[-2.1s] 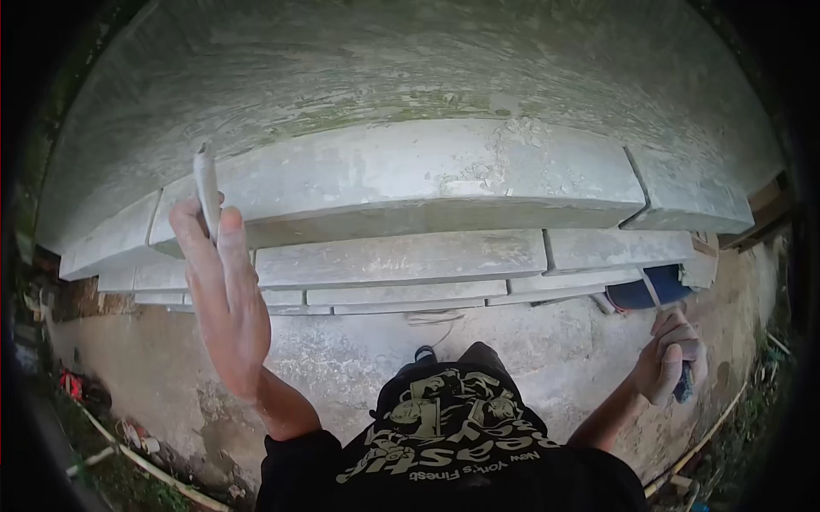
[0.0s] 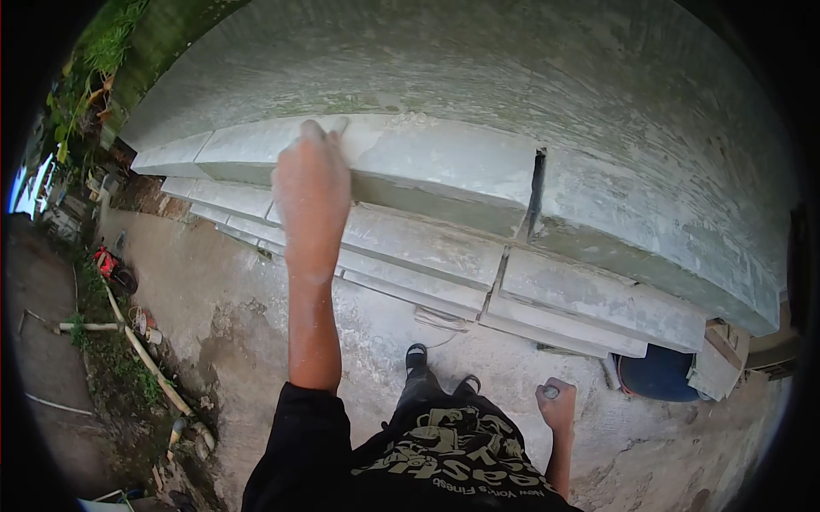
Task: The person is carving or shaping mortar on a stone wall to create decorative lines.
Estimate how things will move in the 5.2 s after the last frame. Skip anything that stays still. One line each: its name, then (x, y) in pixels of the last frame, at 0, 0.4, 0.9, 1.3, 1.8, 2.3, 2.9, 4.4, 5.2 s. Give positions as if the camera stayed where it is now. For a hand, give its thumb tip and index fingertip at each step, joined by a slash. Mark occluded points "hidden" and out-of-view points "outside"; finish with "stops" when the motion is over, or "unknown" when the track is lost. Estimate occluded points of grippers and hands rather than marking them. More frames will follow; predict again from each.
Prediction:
short white pipe: (336, 131) (505, 144) (504, 147) (504, 149) hidden hidden hidden hidden hidden
scraper with black and yellow handle: (551, 392) (553, 396) (555, 397) (558, 396) (559, 391) (553, 390) (559, 385) (542, 448) (543, 447)
left hand: (349, 127)/(343, 141) (511, 174)/(507, 161) (380, 135)/(373, 134) (504, 177)/(507, 159) (375, 138)/(369, 144) (416, 135)/(414, 132) (369, 133)/(365, 136) (581, 253)/(602, 217) (529, 187)/(538, 161)
right hand: (541, 388)/(544, 391) (544, 391)/(547, 395) (546, 391)/(549, 395) (550, 392)/(553, 395) (551, 388)/(555, 390) (545, 387)/(548, 389) (550, 383)/(554, 386) (532, 450)/(535, 456) (536, 447)/(537, 453)

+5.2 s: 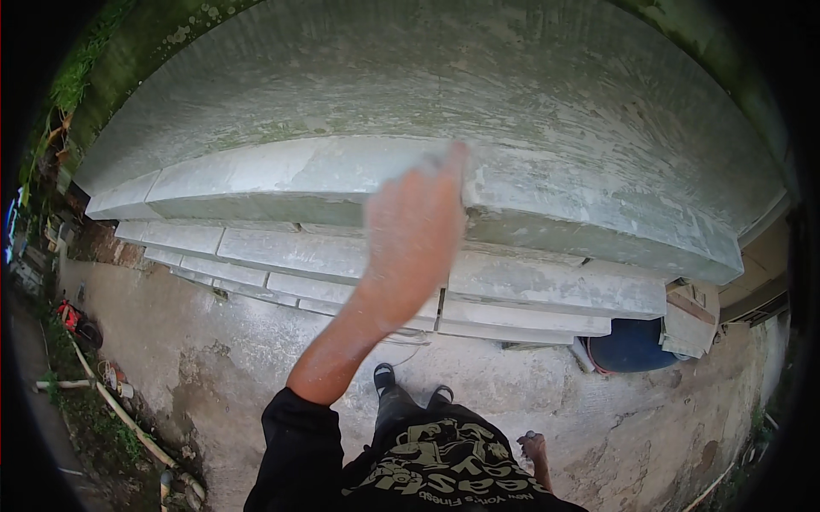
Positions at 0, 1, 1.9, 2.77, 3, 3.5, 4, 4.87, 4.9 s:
short white pipe: hidden (463, 133) (451, 175) (465, 175) (469, 176) (470, 171) (475, 166) (438, 170) (437, 170)
scraper with black and yellow handle: (528, 439) (599, 327) (579, 199) (568, 192) (558, 195) (546, 190) (564, 191) (674, 230) (675, 227)
left hand: (450, 184)/(457, 160) (453, 142)/(427, 158) (462, 170)/(427, 177) (464, 164)/(429, 182) (461, 162)/(430, 181) (448, 183)/(431, 178) (448, 176)/(435, 173) (433, 170)/(423, 175) (433, 170)/(423, 175)
right hand: (520, 440)/(523, 446) (554, 395)/(569, 385) (542, 245)/(576, 242) (545, 215)/(561, 217) (540, 221)/(555, 216) (528, 235)/(546, 238) (544, 186)/(557, 193) (677, 241)/(680, 241) (679, 240)/(682, 240)

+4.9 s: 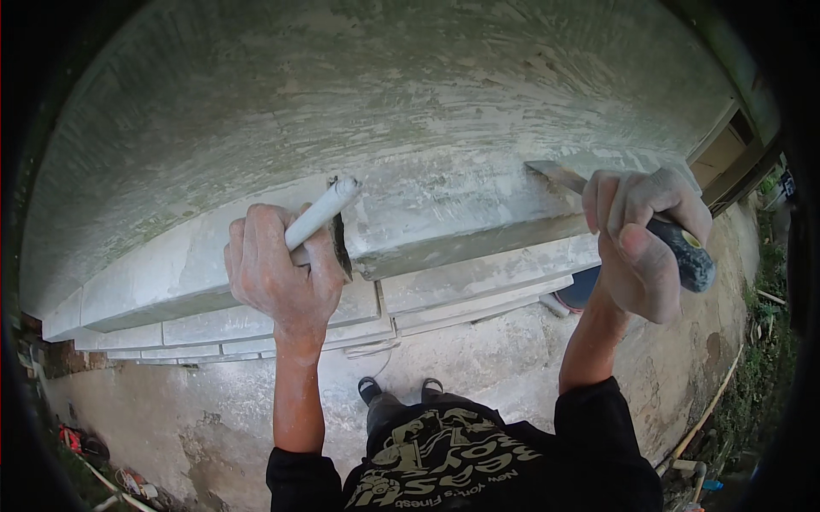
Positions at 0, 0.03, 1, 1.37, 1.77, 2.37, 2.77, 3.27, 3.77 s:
short white pipe: (318, 214) (317, 216) (311, 223) (314, 210) (319, 306) (479, 371) (520, 370) (620, 185) (610, 173)
scraper with black and yellow handle: (628, 214) (628, 210) (630, 214) (619, 190) (566, 369) (496, 348) (489, 342) (293, 350) (215, 339)
left hand: (313, 216)/(302, 228) (312, 216)/(302, 228) (307, 215)/(300, 233) (310, 214)/(299, 227) (374, 283)/(358, 289) (495, 381)/(491, 368) (494, 383)/(485, 370) (320, 372)/(303, 375) (240, 341)/(170, 300)
right hand: (636, 232)/(638, 224) (639, 230)/(640, 222) (640, 240)/(640, 226) (620, 207)/(625, 199) (518, 400)/(538, 372) (501, 375)/(519, 315) (522, 379)/(521, 348) (630, 196)/(626, 167) (581, 172)/(579, 153)

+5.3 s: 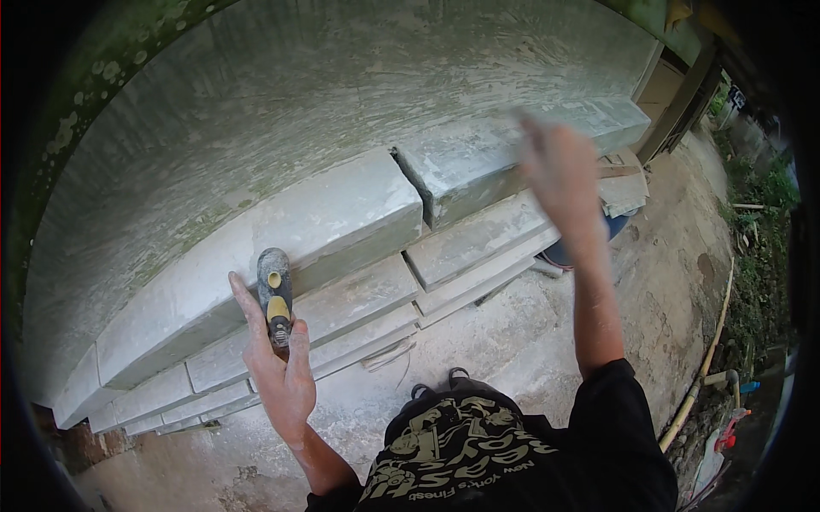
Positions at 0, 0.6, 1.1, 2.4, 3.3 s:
short white pipe: (532, 131) (557, 148) (518, 152) (418, 162) (406, 164)
right hand: (525, 132)/(515, 109) (555, 142)/(552, 121) (507, 161)/(501, 141) (441, 169)/(447, 163) (418, 183)/(420, 170)

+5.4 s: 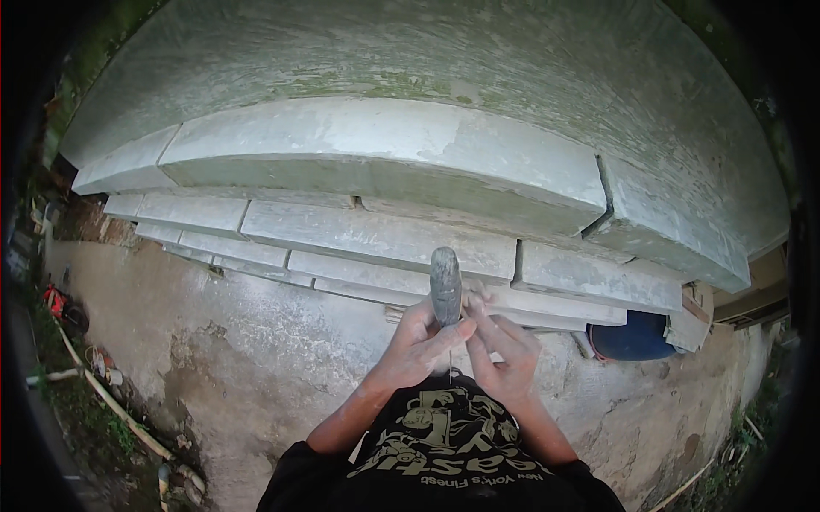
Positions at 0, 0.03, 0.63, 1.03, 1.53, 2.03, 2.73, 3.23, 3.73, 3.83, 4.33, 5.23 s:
short white pipe: hidden hidden (495, 331) (474, 293) (451, 252) (436, 252) (446, 235) (450, 210) (437, 215) (406, 221) (388, 234) (392, 235)
scraper with black and yellow handle: (447, 314) (447, 312) (578, 387) (616, 355) (465, 261) (489, 260) (484, 238) (489, 218) (488, 200) (467, 201) (470, 175) (487, 167)
left hand: (471, 321)/(478, 300) (472, 321)/(479, 300) (547, 384)/(567, 326) (466, 305)/(464, 275) (468, 238)/(482, 189) (463, 220)/(479, 184) (454, 212)/(477, 164) (447, 209)/(474, 157) (432, 211)/(457, 159) (410, 208)/(434, 149) (386, 223)/(412, 152) (387, 226)/(412, 156)
right hand: (476, 328)/(478, 296) (474, 336)/(474, 302) (562, 420)/(603, 380) (585, 465)/(623, 428) (406, 363)/(454, 307) (410, 296)/(451, 295) (407, 230)/(443, 237) (399, 216)/(448, 234) (406, 198)/(459, 219) (398, 217)/(460, 231) (425, 171)/(464, 201) (450, 168)/(485, 196)

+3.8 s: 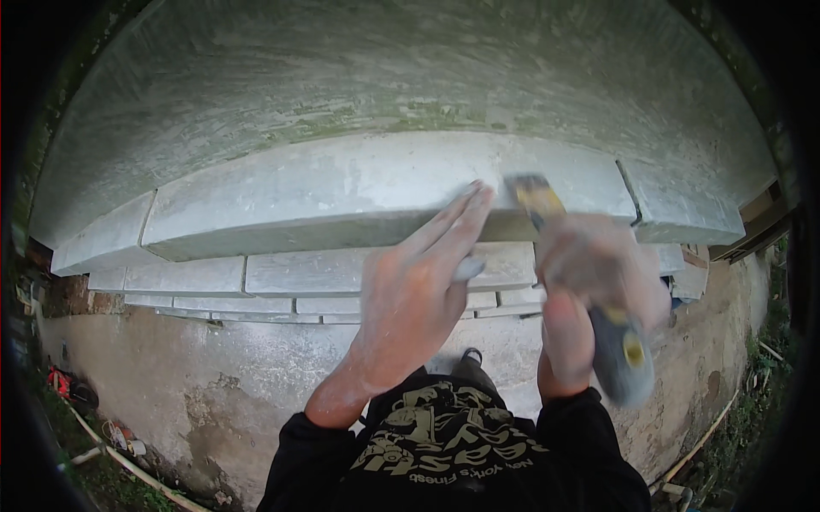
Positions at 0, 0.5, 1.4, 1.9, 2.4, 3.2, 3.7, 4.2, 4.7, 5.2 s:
short white pipe: (466, 270) (443, 283) stops
scraper with black and yellow handle: (583, 275) (571, 241) (586, 230) (576, 232) (585, 229) (582, 230) (585, 244) (576, 233) (585, 238) (566, 229)
left hand: (462, 253)/(486, 190) (430, 268)/(456, 193) (432, 272)/(456, 196) (433, 275)/(455, 199) (430, 277)/(455, 201) stops
right hand: (533, 311)/(564, 296) (532, 244)/(558, 261) (557, 239)/(577, 254) (543, 227)/(567, 243) (546, 216)/(567, 232) (563, 223)/(579, 238) (563, 255)/(587, 256) (537, 247)/(560, 260) (548, 240)/(574, 246) (537, 225)/(559, 230)

